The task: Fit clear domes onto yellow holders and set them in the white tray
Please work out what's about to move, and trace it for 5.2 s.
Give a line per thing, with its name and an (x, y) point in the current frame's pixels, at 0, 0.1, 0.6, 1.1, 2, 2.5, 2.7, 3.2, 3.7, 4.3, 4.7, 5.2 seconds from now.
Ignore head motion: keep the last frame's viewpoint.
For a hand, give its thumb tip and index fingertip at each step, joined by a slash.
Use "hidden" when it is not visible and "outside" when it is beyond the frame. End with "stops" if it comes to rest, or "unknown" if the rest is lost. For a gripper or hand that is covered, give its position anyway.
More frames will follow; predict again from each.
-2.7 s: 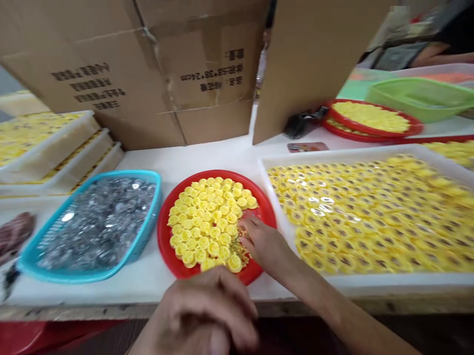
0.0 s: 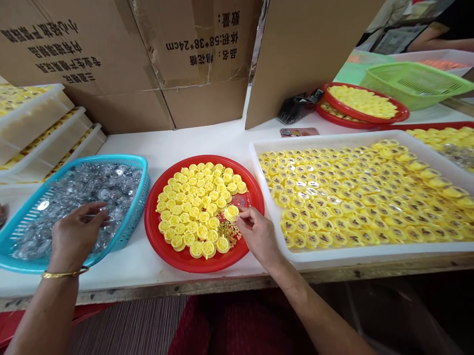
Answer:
yellow round holder: (231, 213) (231, 217) (227, 219) (229, 216) (232, 211) (232, 210) (232, 210) (232, 211) (231, 216) (230, 226) (231, 224) (228, 228)
clear plastic dome: hidden (105, 208) (191, 216) (215, 217) (194, 222) (192, 225) (193, 226) (197, 225) (214, 220) stops
right hand: (237, 218)/(239, 220) (237, 220)/(239, 223) (232, 222)/(235, 226) (237, 222)/(238, 223) (243, 213)/(238, 211) (237, 231)/(229, 232) (238, 221)/(234, 222) (235, 216)/(236, 201) (229, 221)/(229, 212) (228, 233)/(223, 219) (229, 231)/(223, 217) (225, 235)/(220, 220)

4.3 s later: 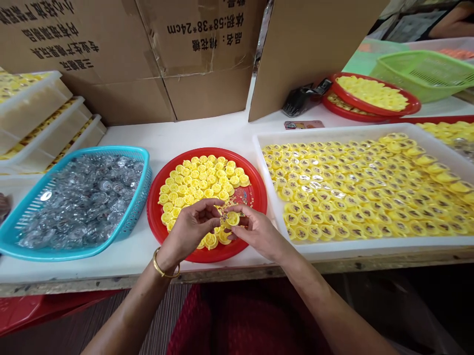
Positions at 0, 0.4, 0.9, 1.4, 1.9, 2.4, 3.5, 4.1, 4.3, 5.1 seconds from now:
clear plastic dome: (222, 211) (222, 211) (219, 211) (219, 209) (220, 213) (229, 216) (231, 216) (225, 215) (224, 216) (229, 218)
left hand: (224, 220)/(224, 206) (222, 213)/(222, 206) (219, 220)/(225, 201) (218, 216)/(220, 199) (222, 219)/(228, 210) (231, 215)/(227, 212) (229, 215)/(225, 214) (219, 216)/(216, 214) (219, 216)/(216, 214) (224, 218)/(222, 218)

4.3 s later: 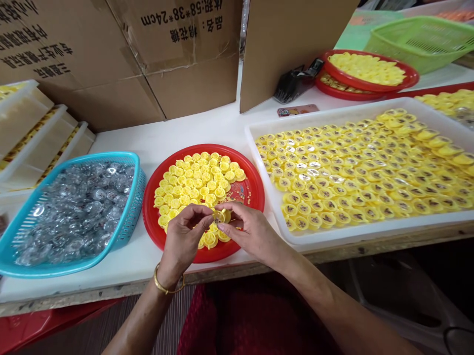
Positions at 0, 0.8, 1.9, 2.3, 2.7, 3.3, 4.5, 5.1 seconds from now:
yellow round holder: (219, 216) (225, 219) (224, 223) (224, 221) (225, 218) (282, 190) hidden hidden
clear plastic dome: (219, 215) (225, 217) (224, 221) (223, 219) (225, 216) (282, 188) hidden hidden
left hand: (214, 216)/(211, 214) (220, 217)/(218, 217) (222, 220)/(219, 223) (220, 217)/(218, 218) (225, 223)/(222, 212) (215, 223)/(215, 218) (161, 213)/(167, 208) (114, 215)/(115, 208)
right hand: (219, 224)/(215, 211) (222, 222)/(218, 217) (222, 225)/(220, 222) (222, 222)/(220, 217) (221, 221)/(221, 215) (280, 192)/(275, 191) (255, 190)/(248, 187) (219, 203)/(219, 193)

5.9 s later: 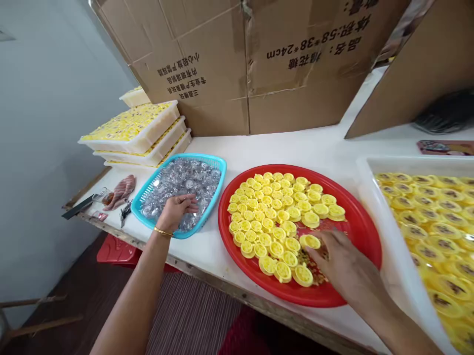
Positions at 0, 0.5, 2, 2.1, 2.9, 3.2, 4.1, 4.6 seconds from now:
yellow round holder: (310, 242) (320, 250) (327, 252) (327, 253) (327, 249) (328, 248) (336, 252) (333, 250)
clear plastic dome: (192, 202) (189, 188) (328, 250) (328, 250) (328, 247) (329, 247) (338, 251) (336, 249)
left hand: (195, 199)/(197, 196) (185, 191)/(190, 186) (331, 260)/(327, 246) (331, 260)/(327, 246) (328, 257)/(322, 243) (328, 256)/(327, 244) (331, 261)/(349, 253) (344, 258)/(330, 248)
right hand: (309, 241)/(313, 235) (316, 249)/(321, 240) (333, 261)/(324, 240) (333, 262)/(324, 240) (349, 257)/(330, 239) (342, 259)/(330, 237) (336, 254)/(329, 242) (345, 257)/(338, 237)

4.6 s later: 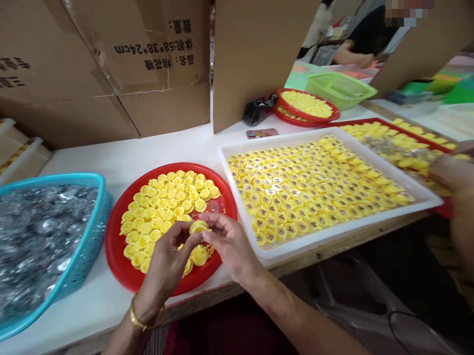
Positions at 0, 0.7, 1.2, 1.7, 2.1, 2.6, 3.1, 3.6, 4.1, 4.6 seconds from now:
yellow round holder: (199, 229) (202, 226) (203, 224) (196, 228) (200, 227) (250, 201) (252, 208) (253, 212) (253, 211) hidden
clear plastic dome: (199, 227) (202, 224) (204, 223) (196, 226) (200, 225) (250, 200) (252, 206) (253, 210) (253, 210) hidden
left hand: (202, 232)/(200, 227) (200, 232)/(201, 223) (189, 226)/(200, 221) (199, 232)/(199, 230) (198, 232)/(201, 223) (198, 237)/(198, 225) (204, 242)/(205, 235) (201, 245)/(202, 239) (192, 242)/(198, 237) (147, 232)/(158, 223)
right hand: (201, 231)/(199, 217) (205, 232)/(200, 219) (208, 225)/(205, 217) (198, 228)/(201, 223) (205, 226)/(203, 221) (248, 202)/(247, 198) (252, 209)/(246, 207) (253, 212)/(249, 212) (251, 209)/(247, 210) (199, 210)/(198, 200)

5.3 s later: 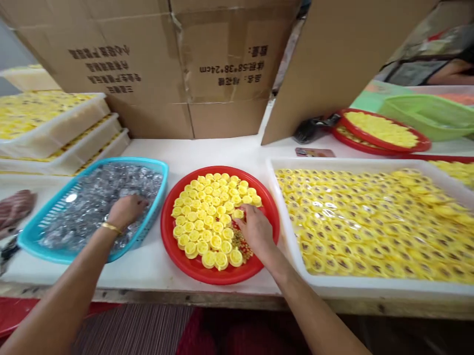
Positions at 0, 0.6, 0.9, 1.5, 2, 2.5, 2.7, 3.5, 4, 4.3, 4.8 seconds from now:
yellow round holder: (238, 214) (248, 225) (249, 224) (253, 223) (252, 219) (245, 227) (246, 229) (248, 234) stops
clear plastic dome: hidden hidden (134, 197) (152, 197) (188, 207) (231, 217) (245, 224) (250, 231) stops
left hand: (149, 202)/(146, 209) (147, 207)/(145, 201) (138, 202)/(137, 200) (153, 197)/(154, 195) (187, 208)/(189, 205) (232, 219)/(235, 218) (243, 226)/(249, 221) (248, 238)/(241, 219) (247, 239)/(253, 211) (248, 242)/(257, 215) (246, 240)/(258, 214)
right hand: (240, 217)/(242, 208) (251, 231)/(248, 221) (250, 229)/(249, 219) (254, 229)/(252, 219) (249, 221)/(253, 215) (248, 226)/(245, 218) (247, 227)/(244, 219) (252, 236)/(250, 222) (255, 233)/(250, 225) (247, 242)/(246, 226) (246, 239)/(244, 224)

